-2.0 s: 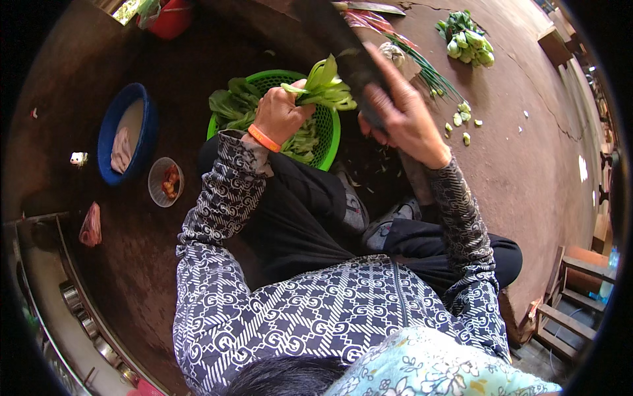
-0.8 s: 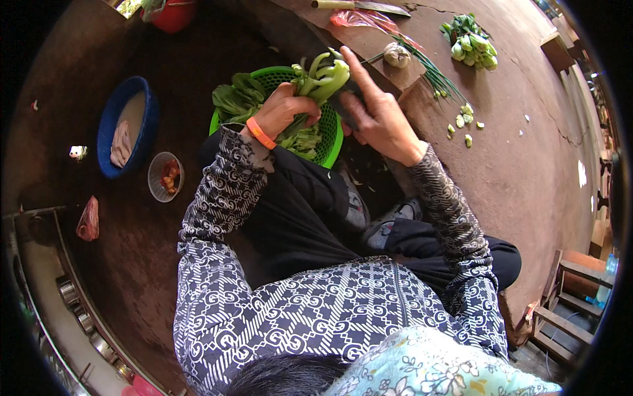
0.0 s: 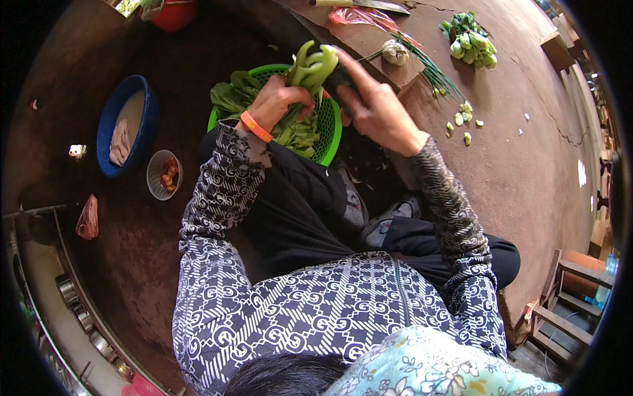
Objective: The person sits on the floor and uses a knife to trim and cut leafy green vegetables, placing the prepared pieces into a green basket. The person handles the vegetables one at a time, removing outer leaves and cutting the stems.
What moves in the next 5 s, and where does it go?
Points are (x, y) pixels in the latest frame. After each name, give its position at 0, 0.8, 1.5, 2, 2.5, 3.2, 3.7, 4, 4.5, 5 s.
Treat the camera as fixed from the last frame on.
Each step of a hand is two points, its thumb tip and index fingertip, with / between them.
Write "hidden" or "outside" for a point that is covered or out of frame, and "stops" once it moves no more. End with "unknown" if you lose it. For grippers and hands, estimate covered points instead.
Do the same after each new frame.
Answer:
large dark cleaver: (334, 81) (292, 85) (305, 81) (490, 142) (516, 164) (531, 178) (563, 191) (563, 186) (559, 174) (534, 156)
handful of bok choy: (305, 81) (289, 84) (285, 93) hidden hidden hidden hidden hidden hidden hidden
large bundle of bok choy: (469, 42) (469, 42) (469, 42) (469, 42) (469, 42) (469, 42) (469, 42) (467, 18) (468, 37) (442, 77)
left hand: (310, 98)/(326, 89) (276, 95)/(268, 93) (285, 96)/(279, 85) (283, 110)/(283, 92) (269, 145)/(272, 127) (250, 110)/(249, 87) outside (465, 35)/(460, 2) (454, 42)/(465, 28) (431, 78)/(430, 66)
right hand: (344, 85)/(339, 42) (314, 107)/(306, 111) (317, 70)/(297, 96) (508, 135)/(476, 120) (541, 160)/(512, 127) (552, 171)/(528, 141) (582, 205)/(558, 158) (582, 205)/(554, 160) (579, 189)/(551, 148) (556, 158)/(527, 132)

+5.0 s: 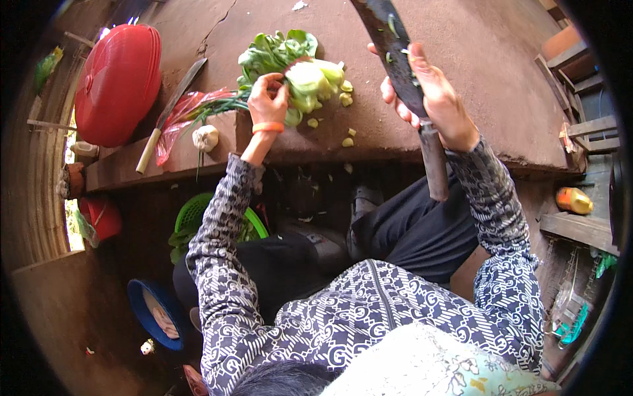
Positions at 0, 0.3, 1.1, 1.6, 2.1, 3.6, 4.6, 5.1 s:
large dark cleaver: (401, 69) (378, 89) (305, 71) (366, 68) (441, 88) (386, 1) (378, 2) (303, 45)
large bundle of bok choy: (292, 77) (294, 74) (286, 70) (297, 90) (297, 90) (288, 58) (280, 72) (280, 72)
handful of bok choy: hidden hidden hidden hidden hidden hidden (271, 87) (310, 91)
red plastic tie strip: (293, 65) (290, 62) (284, 68) (279, 74) hidden (263, 50) (224, 111) (202, 155)
left hand: (287, 86)/(279, 77) (294, 83)/(279, 76) (311, 82)/(311, 80) (266, 63)/(272, 64) (319, 75)/(314, 59) (300, 73)/(313, 53) (268, 52)/(277, 42) (330, 93)/(322, 62)
right hand: (418, 47)/(377, 53) (375, 60)/(356, 70) (323, 86)/(326, 82) (343, 26)/(339, 45) (445, 7)/(422, 17) (380, 12)/(372, 22) (379, 7)/(356, 13) (345, 82)/(318, 39)

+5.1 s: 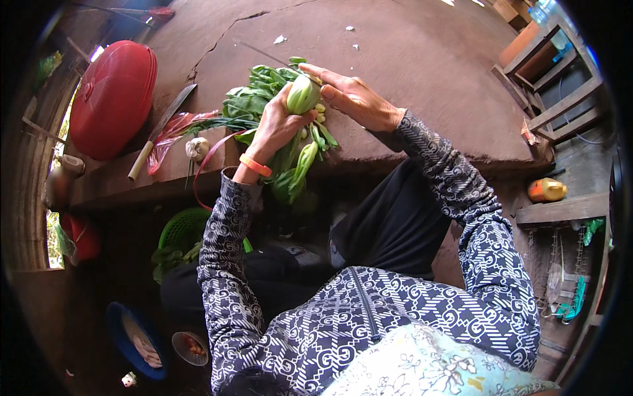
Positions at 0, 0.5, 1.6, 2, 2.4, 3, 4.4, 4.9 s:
large dark cleaver: (297, 69) (294, 86) (330, 68) (338, 72) (339, 68) (250, 131) (219, 161) (193, 172)
handful of bok choy: (299, 111) (295, 112) (327, 140) (285, 155) (261, 186) (255, 184) (227, 215) (180, 233)
red plastic tie strip: (203, 166) (207, 165) (233, 155) (232, 193) (221, 227) (215, 229) (194, 273) hidden
left hand: (315, 112)/(308, 87) (314, 117)/(305, 93) (343, 148)/(341, 126) (309, 153)/(298, 131) (281, 181)/(273, 172) (276, 181)/(265, 162) (246, 231)/(237, 206) (194, 241)/(180, 221)
right hand: (330, 93)/(307, 67) (319, 106)/(310, 75) (331, 65)/(341, 76) (329, 72)/(334, 77) (338, 72)/(342, 74) (257, 153)/(263, 155) (209, 191)/(202, 174) (198, 174)/(198, 172)

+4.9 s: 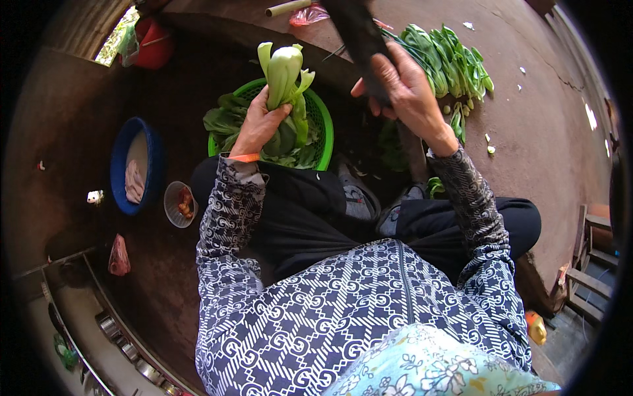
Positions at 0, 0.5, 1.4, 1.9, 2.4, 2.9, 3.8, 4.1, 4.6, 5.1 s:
large dark cleaver: (368, 54) (345, 69) (349, 99) (345, 95) (339, 89) (348, 72) (339, 94) (371, 47) (328, 73) (273, 124)
handful of bok choy: (283, 91) (311, 99) (321, 110) (318, 91) (303, 85) (305, 82) (313, 83) (315, 77) (255, 103) (260, 105)
red plastic tie strip: hidden hidden hidden hidden (238, 110) (243, 109) (251, 106) hidden hidden hidden
left hand: (291, 107)/(291, 83) (315, 116)/(320, 99) (321, 130)/(331, 115) (317, 104)/(315, 92) (304, 91)/(293, 85) (303, 90)/(293, 85) (310, 93)/(299, 87) (310, 91)/(305, 80) (243, 118)/(235, 114) (253, 120)/(244, 118)
right hand: (376, 60)/(367, 58) (361, 86)/(359, 86) (355, 106)/(354, 100) (352, 101)/(349, 104) (344, 95)/(345, 104) (355, 84)/(353, 91) (343, 98)/(344, 103) (367, 66)/(363, 73) (336, 77)/(321, 82) (292, 128)/(289, 141)

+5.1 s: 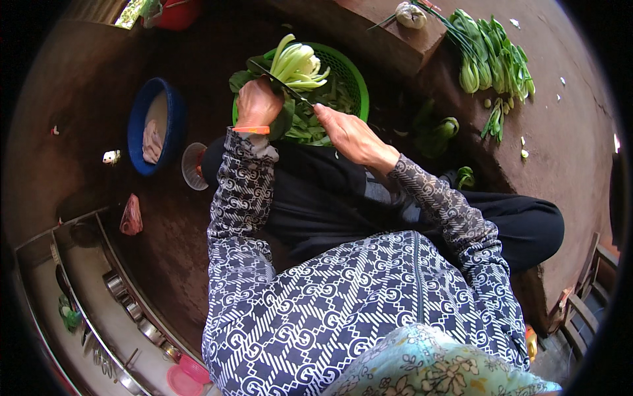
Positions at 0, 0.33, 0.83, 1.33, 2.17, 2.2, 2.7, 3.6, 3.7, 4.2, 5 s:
large dark cleaver: (302, 99) (296, 85) (321, 95) (432, 105) (549, 131) (548, 133) (554, 127) (556, 129) (557, 131) (556, 130) (547, 172)
handful of bok choy: (289, 74) (290, 98) (301, 110) (325, 124) hidden hidden hidden hidden hidden hidden hidden
red plastic tie strip: hidden hidden hidden (249, 130) (249, 130) (249, 130) (249, 130) (249, 130) (249, 130) (211, 92) (374, 60)
left hand: (280, 90)/(271, 87) (291, 99)/(282, 95) (313, 105)/(312, 96) (324, 133)/(334, 107) (293, 92)/(296, 85) (292, 93)/(295, 86) (288, 98)/(290, 92) (266, 83)/(259, 75) (233, 96)/(224, 78) (199, 101)/(200, 99) (449, 141)/(437, 130)
right hand: (321, 107)/(317, 117) (306, 79)/(304, 107) (318, 76)/(312, 103) (424, 80)/(417, 92) (560, 121)/(534, 109) (560, 120)/(534, 109) (566, 124)/(546, 108) (559, 126)/(549, 103) (562, 127)/(551, 104) (559, 127)/(546, 107) (582, 136)/(561, 107)

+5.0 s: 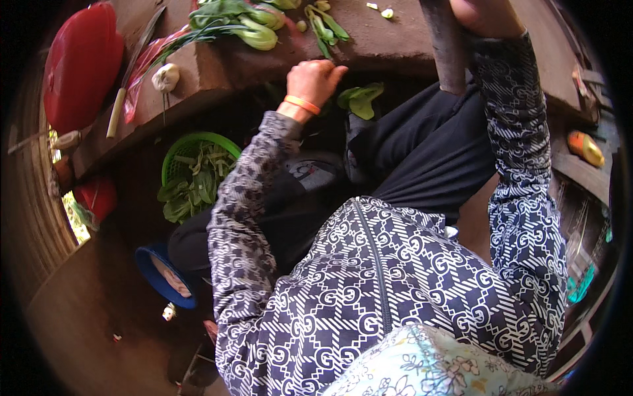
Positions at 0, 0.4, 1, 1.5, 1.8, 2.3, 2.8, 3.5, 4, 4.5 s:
large dark cleaver: (435, 10) (411, 16) (389, 5) outside outside outside (393, 1) outside outside outside
small bok choy head: (360, 99) (360, 99) (332, 99) (299, 93) (277, 105) (272, 96) (320, 116) (318, 118) (303, 101) (169, 81)
small bok choy head: (294, 102) (294, 102) (294, 102) (294, 102) (294, 102) (255, 94) (321, 105) (318, 108) (302, 91) (87, 118)
red plastic tie strip: (176, 123) (229, 39) (229, 39) (229, 39) (229, 39) (229, 39) (229, 39) (229, 39) (229, 39) hidden
left hand: (346, 70)/(328, 71) (355, 108)/(347, 92) (332, 106)/(322, 96) (320, 90)/(300, 83) (293, 97)/(271, 95) (289, 91)/(267, 91) (322, 113)/(320, 94) (308, 108)/(316, 96) (305, 105)/(304, 86) (261, 61)/(260, 42)

